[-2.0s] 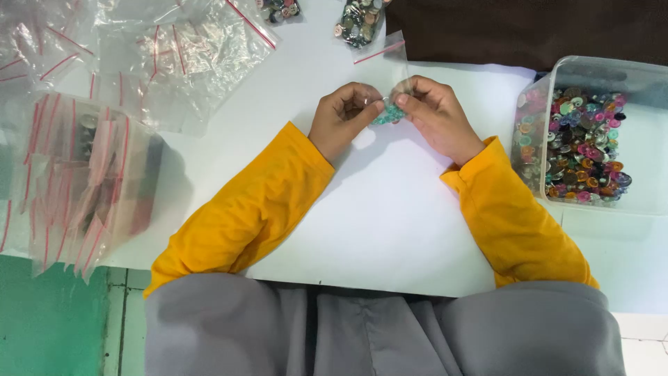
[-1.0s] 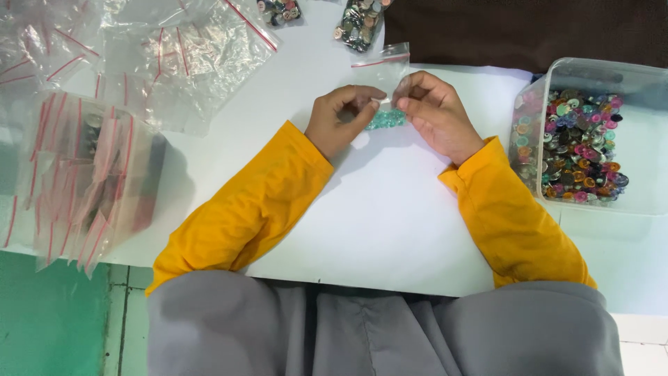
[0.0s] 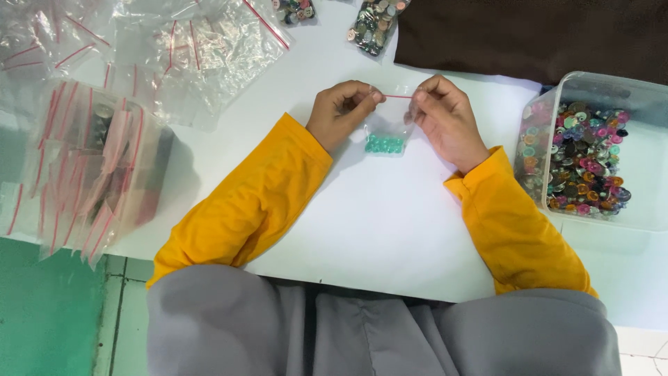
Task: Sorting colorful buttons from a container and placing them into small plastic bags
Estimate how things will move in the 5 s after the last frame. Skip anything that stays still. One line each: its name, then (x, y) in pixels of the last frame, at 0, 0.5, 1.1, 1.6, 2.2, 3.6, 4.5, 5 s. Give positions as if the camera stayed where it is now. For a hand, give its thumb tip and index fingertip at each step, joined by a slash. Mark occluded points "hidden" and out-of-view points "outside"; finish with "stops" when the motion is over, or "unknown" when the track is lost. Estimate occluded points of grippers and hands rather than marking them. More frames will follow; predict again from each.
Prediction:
small zip bag of teal buttons: (388, 123) (388, 125) (380, 132) (307, 149) (52, 101) (100, 109) (106, 119) (109, 124)
left hand: (378, 97)/(380, 98) (378, 98)/(380, 101) (381, 106)/(378, 104) (284, 153)/(285, 151) (49, 178)/(10, 154) (59, 122)/(37, 119) (61, 151)/outside (275, 153)/(255, 128)
right hand: (416, 95)/(416, 96) (414, 94)/(416, 101) (389, 109)/(391, 116) (298, 147)/(299, 141) (10, 93)/outside (97, 109)/(70, 116) (79, 149)/(40, 125) (267, 144)/(256, 127)

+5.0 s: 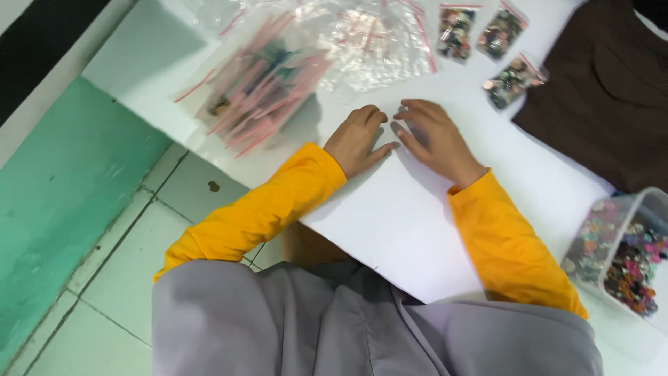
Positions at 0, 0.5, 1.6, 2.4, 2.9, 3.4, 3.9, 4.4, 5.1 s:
pink button: hidden hidden hidden hidden hidden hidden (659, 257) (598, 225) (519, 184)
left hand: (391, 145)/(386, 117) (482, 194)/(499, 175) (602, 245)/(629, 238) (653, 248)/outside (605, 231)/(606, 237) (613, 232)/(608, 240) (620, 247)/(616, 238) outside (513, 172)/(519, 166)
right hand: (399, 133)/(396, 117) (523, 207)/(527, 183) outside outside (640, 270)/(651, 263) outside/(666, 260) outside outside (535, 187)/(538, 181)

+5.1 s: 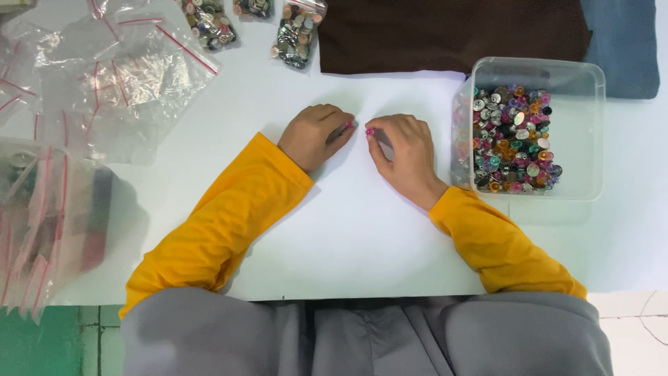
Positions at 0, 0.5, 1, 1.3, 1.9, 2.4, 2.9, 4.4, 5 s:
pink button: (348, 125) (349, 118) (347, 117) (344, 116) (328, 114) stops
pink button: (371, 131) (379, 114) (376, 114) (378, 118) (358, 114) stops
pink button: hidden hidden hidden hidden hidden hidden hidden (323, 107) (282, 118)
left hand: (351, 127)/(352, 119) (350, 122)/(354, 112) (349, 123)/(354, 109) (344, 127)/(352, 107) (488, 168)/(499, 140) (484, 138)/(488, 122) (468, 117)/(492, 110) (323, 111)/(331, 102) (281, 128)/(280, 89)
right hand: (370, 135)/(367, 128) (378, 118)/(375, 109) (376, 126)/(375, 113) (381, 127)/(378, 118) (499, 165)/(505, 145) (509, 148)/(511, 126) (545, 136)/(537, 119) (379, 188)/(373, 188) (312, 121)/(301, 107)

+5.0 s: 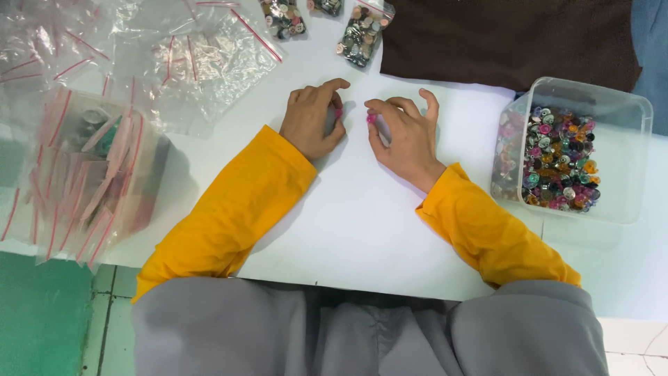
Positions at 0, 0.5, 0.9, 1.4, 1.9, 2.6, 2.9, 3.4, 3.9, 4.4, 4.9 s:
left hand: (337, 122)/(345, 84) (342, 121)/(348, 93) (345, 123)/(350, 95) (373, 118)/(369, 108) (406, 148)/(409, 116) (521, 160)/(532, 137) (524, 159)/(532, 142) (548, 137)/(543, 123) (535, 133)/(541, 123) (518, 125)/(520, 131) (598, 123)/(612, 125)
right hand: (372, 119)/(366, 104) (421, 121)/(422, 105) (419, 123)/(420, 110) (400, 118)/(404, 110) (410, 163)/(420, 142) (548, 181)/(566, 140) (546, 174)/(562, 142) (608, 147)/(599, 129) (552, 181)/(560, 164) (606, 146)/(599, 140) (622, 141)/(612, 127)

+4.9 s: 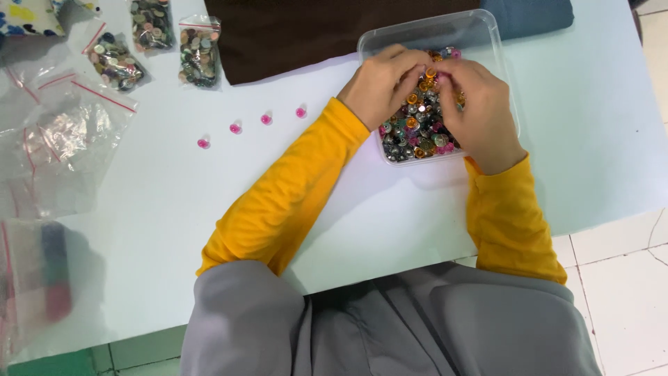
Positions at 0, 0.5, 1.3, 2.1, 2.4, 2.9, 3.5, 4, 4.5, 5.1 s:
pink button: hidden (241, 162) hidden (272, 126) stops
pink button: (441, 79) (310, 200) (306, 121) stops
pink button: hidden hidden hidden hidden hidden hidden (397, 41) (220, 154) (198, 153) (205, 141)
pink button: hidden hidden hidden hidden hidden (420, 95) (440, 53) (287, 173) (264, 151) (240, 129)
left hand: (419, 68)/(431, 64) (243, 171)/(231, 150) (270, 136)/(267, 131) (329, 145)/(329, 132) (403, 83)/(408, 81) (398, 75)/(402, 85) (396, 50)/(401, 38) (215, 160)/(215, 149) (193, 160)/(177, 134) (203, 142)/(196, 129)
right hand: (446, 77)/(432, 66) (296, 207)/(288, 202) (288, 128)/(288, 122) (355, 124)/(342, 114) (432, 87)/(424, 94) (426, 94)/(418, 94) (435, 56)/(427, 48) (272, 180)/(266, 176) (229, 143)/(218, 141) (208, 130)/(204, 126)

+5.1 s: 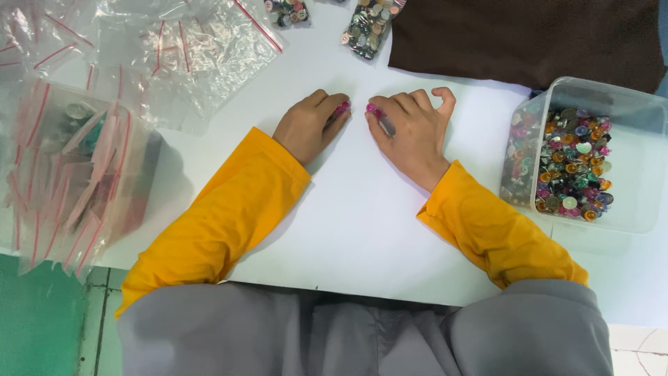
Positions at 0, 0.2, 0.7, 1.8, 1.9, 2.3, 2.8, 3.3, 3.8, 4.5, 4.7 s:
left hand: (346, 113)/(346, 98) (346, 114)/(344, 100) (346, 122)/(341, 97) (535, 184)/(559, 143) (536, 181)/(558, 140) (558, 132)/(564, 136) (564, 146)/(590, 132) (553, 159)/(575, 146) (549, 172)/(547, 182) (583, 188)/(591, 180) (582, 198)/(592, 178)
right hand: (371, 108)/(372, 102) (370, 109)/(373, 103) (380, 127)/(386, 114) (558, 197)/(584, 149) (560, 192)/(583, 147) (603, 171)/(606, 157) (654, 158)/(654, 139) (599, 170)/(599, 158) (654, 155)/(646, 141) (660, 156)/(654, 144) (655, 155)/(648, 146)

